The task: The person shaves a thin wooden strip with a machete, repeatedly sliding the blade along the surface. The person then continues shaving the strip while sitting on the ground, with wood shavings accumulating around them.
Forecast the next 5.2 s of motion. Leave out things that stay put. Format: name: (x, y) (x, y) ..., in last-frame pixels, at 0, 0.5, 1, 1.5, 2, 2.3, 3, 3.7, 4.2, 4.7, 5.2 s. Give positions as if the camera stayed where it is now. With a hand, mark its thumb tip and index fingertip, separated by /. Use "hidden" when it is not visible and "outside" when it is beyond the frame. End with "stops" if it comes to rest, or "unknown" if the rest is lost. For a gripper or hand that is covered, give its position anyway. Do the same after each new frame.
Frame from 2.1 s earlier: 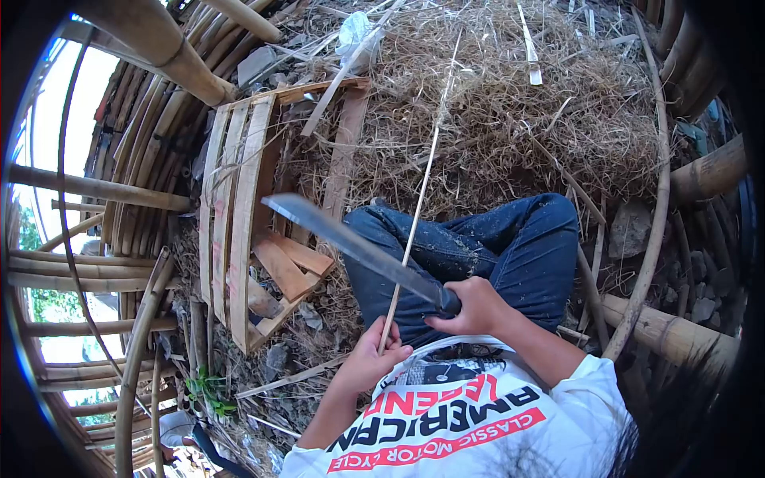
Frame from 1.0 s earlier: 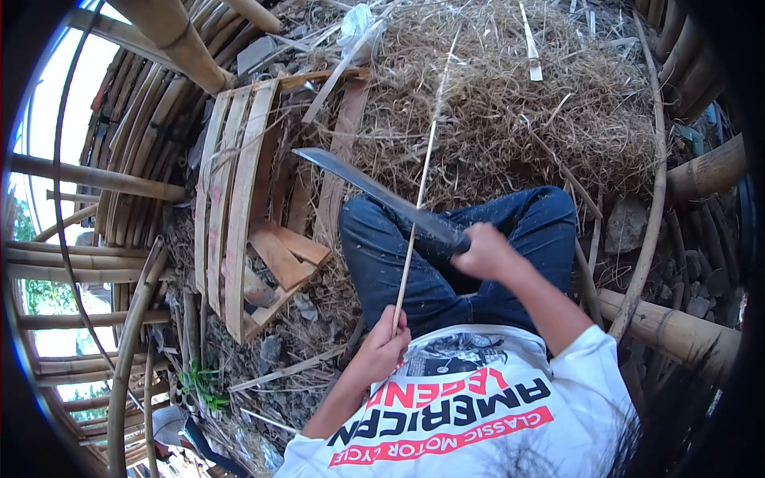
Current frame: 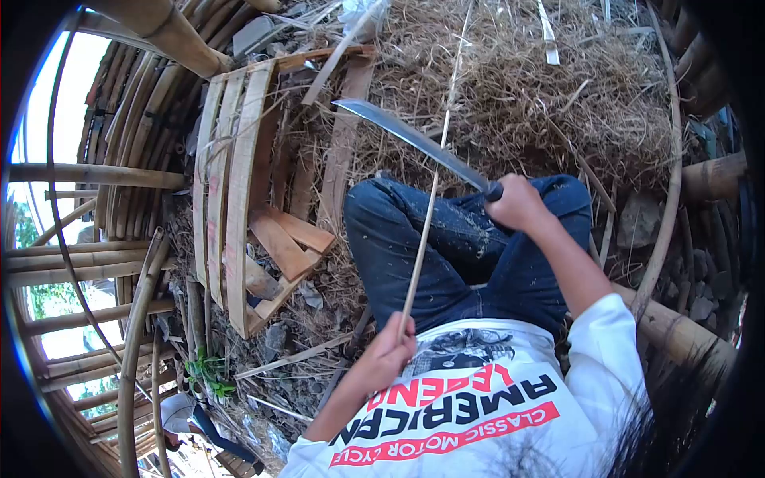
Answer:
machete with dark handle: (428, 147) (410, 165) (433, 128) (413, 200) (388, 274) (405, 231) (394, 218) (421, 169) (395, 207) (387, 219) (442, 136)
left hand: (416, 340)/(412, 329) (415, 343)/(411, 330) (405, 349)/(402, 333) (413, 318)/(416, 318) (427, 319)/(431, 323) (419, 322)/(420, 326) (420, 317)/(421, 323) (411, 335)/(412, 344) (409, 330)/(411, 339) (414, 318)/(417, 329) (416, 320)/(418, 330)
right hand: (489, 202)/(496, 201) (465, 224)/(471, 220) (489, 181)/(495, 178) (467, 261)/(473, 257) (467, 295)/(475, 285) (483, 257)/(488, 248) (463, 266)/(468, 256) (490, 207)/(494, 200) (475, 226)/(478, 215) (452, 264)/(454, 254) (491, 189)/(496, 182)

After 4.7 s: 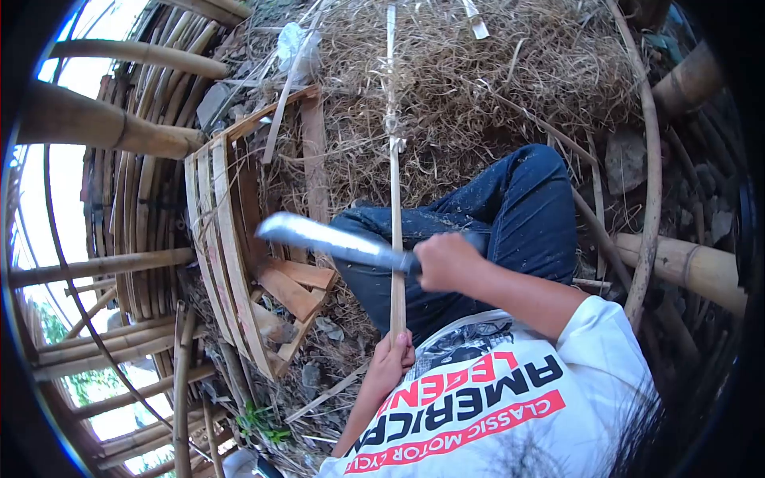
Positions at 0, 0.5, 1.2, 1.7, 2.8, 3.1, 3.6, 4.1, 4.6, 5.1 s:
machete with dark handle: (356, 247) (389, 153) (370, 285) (387, 238) (369, 199) (371, 199) (373, 194) (379, 162) (370, 179) (342, 269)
long thin wooden strip: (396, 185) (395, 176) (397, 182) (401, 187) (386, 187) (381, 185) (382, 184) (383, 187) (380, 191) (381, 180)
left hand: (403, 330)/(410, 340) (405, 332)/(410, 341) (412, 327)/(396, 331) (413, 332)/(394, 334) (388, 342)/(372, 334) (381, 340)/(367, 350) (375, 343)/(366, 356) (370, 346)/(364, 358) (370, 349)/(364, 361) (379, 335)/(368, 339)
right hand: (428, 271)/(429, 261) (450, 187)/(456, 178) (443, 287)/(450, 274) (456, 242)/(466, 232) (441, 225)/(451, 218) (448, 211)/(455, 201) (447, 198)/(454, 189) (444, 179)/(449, 171) (439, 185)/(445, 175) (420, 284)/(425, 272)

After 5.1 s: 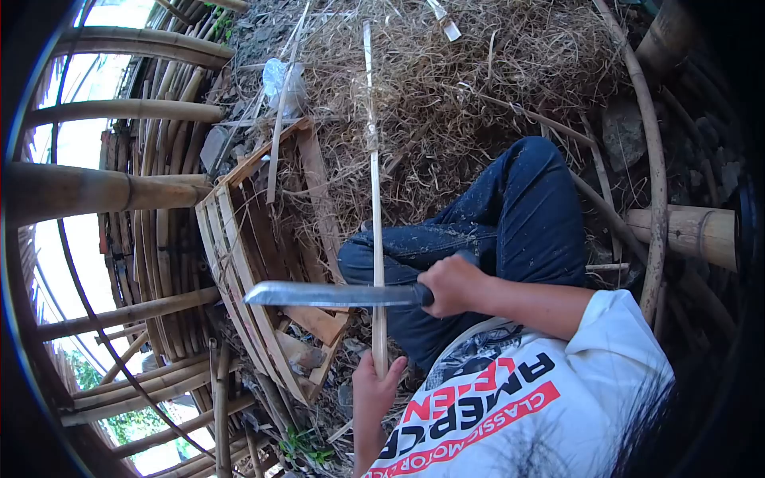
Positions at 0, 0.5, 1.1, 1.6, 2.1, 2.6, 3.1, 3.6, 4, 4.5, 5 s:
machete with dark handle: (353, 295) (377, 237) (364, 267) (356, 238) (363, 222) (345, 283) (379, 241) (364, 267) (360, 207) (380, 146) (364, 292)
long thin wooden strip: (377, 206) (387, 208) (388, 214) (387, 211) (386, 209) (377, 211) (371, 221) (377, 221) (365, 207) (377, 192) (377, 184)
left hand: (395, 353)/(385, 358) (422, 359)/(410, 359) (417, 370)/(410, 362) (414, 381)/(406, 374) (413, 391)/(401, 384) (408, 380)/(391, 379) (406, 379)/(390, 378) (416, 379)/(400, 378) (407, 377)/(393, 376) (418, 370)/(407, 367) (431, 351)/(422, 350)
right hand: (428, 300)/(432, 288) (452, 263)/(458, 252) (442, 271)/(449, 257) (437, 233)/(441, 223) (440, 216)/(445, 204) (426, 284)/(432, 274) (461, 256)/(469, 249) (443, 279)/(450, 267) (425, 230)/(434, 222) (444, 171)/(452, 160) (428, 287)/(432, 277)

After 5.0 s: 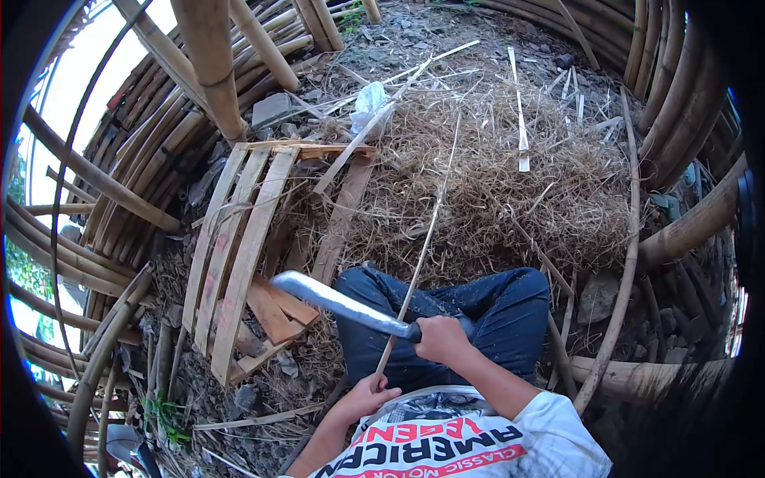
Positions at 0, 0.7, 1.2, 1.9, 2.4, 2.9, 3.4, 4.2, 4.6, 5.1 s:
machete with dark handle: (361, 314) (346, 348) (391, 281) (446, 248) (375, 302) (372, 311) (385, 307) (418, 255) (387, 319) (416, 262)
long thin wooden strip: (428, 239) (421, 274) (416, 258) (433, 245) (429, 244) (430, 233) (431, 234) (424, 238) (436, 248) (436, 247)
left hand: (398, 388)/(385, 386) (407, 403)/(401, 393) (406, 395)/(396, 380) (425, 375)/(417, 361) (414, 367)/(403, 356) (405, 362)/(396, 357) (408, 363)/(398, 357) (401, 368)/(390, 359) (418, 386)/(408, 378) (410, 398)/(399, 389)
right hand: (418, 336)/(424, 330) (403, 393)/(411, 381) (448, 319)/(455, 312) (446, 273)/(452, 282) (436, 345)/(439, 337) (443, 332)/(443, 322) (456, 323)/(456, 315) (440, 309)/(444, 310) (455, 322)/(452, 314) (464, 295)/(468, 290)

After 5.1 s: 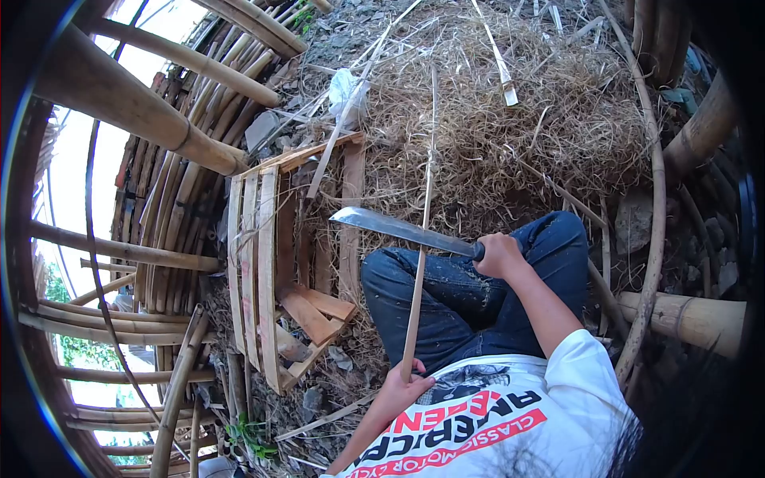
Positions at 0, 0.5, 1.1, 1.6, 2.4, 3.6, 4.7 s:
machete with dark handle: (418, 235) (416, 236) (393, 310) (402, 236) (405, 227) (391, 295) (403, 297)
left hand: (433, 377)/(421, 369) (429, 378)/(419, 370) (429, 374)/(418, 365) (430, 370)/(420, 360) (434, 357)/(425, 343) (429, 369)/(415, 356) (425, 361)/(414, 347)
right hand: (477, 257)/(481, 250) (474, 264)/(479, 256) (462, 304)/(460, 293) (449, 287)/(454, 282) (441, 276)/(448, 271) (453, 304)/(457, 290) (472, 301)/(478, 292)

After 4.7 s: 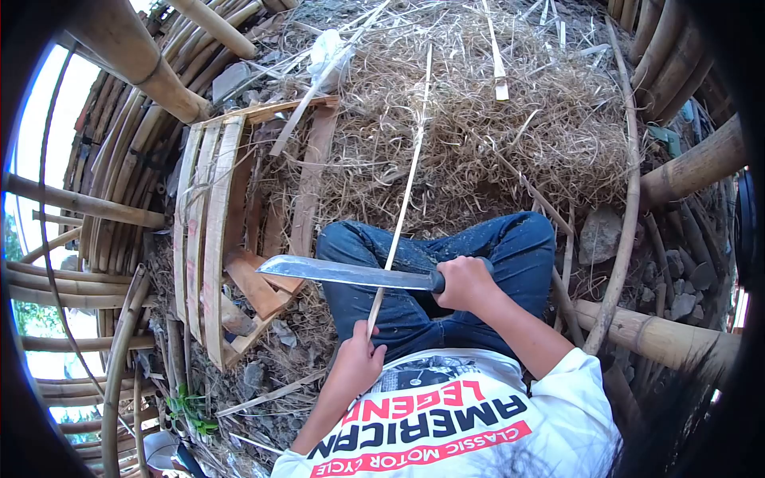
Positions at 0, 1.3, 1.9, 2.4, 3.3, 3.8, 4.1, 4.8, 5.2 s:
machete with dark handle: (365, 276) (377, 221) (386, 188) (358, 207) (399, 160) (393, 180) (402, 172) (404, 168) (340, 269)
long thin wooden strip: (408, 194) (401, 192) (401, 184) (393, 185) (403, 183) (391, 191) (399, 181) (399, 183) (393, 188)
left hand: (386, 347)/(374, 332) (377, 352)/(362, 335) (362, 352)/(351, 334) (358, 351)/(347, 333) (380, 348)/(369, 329) (374, 351)/(363, 335) (387, 347)/(375, 329) (379, 361)/(365, 345) (372, 366)/(359, 350)
right hand: (439, 288)/(445, 279) (439, 257)/(448, 249) (441, 220)/(447, 215) (426, 223)/(431, 217) (440, 206)/(448, 204) (452, 200)/(455, 194) (427, 234)/(434, 232) (455, 212)/(458, 204) (407, 305)/(410, 295)

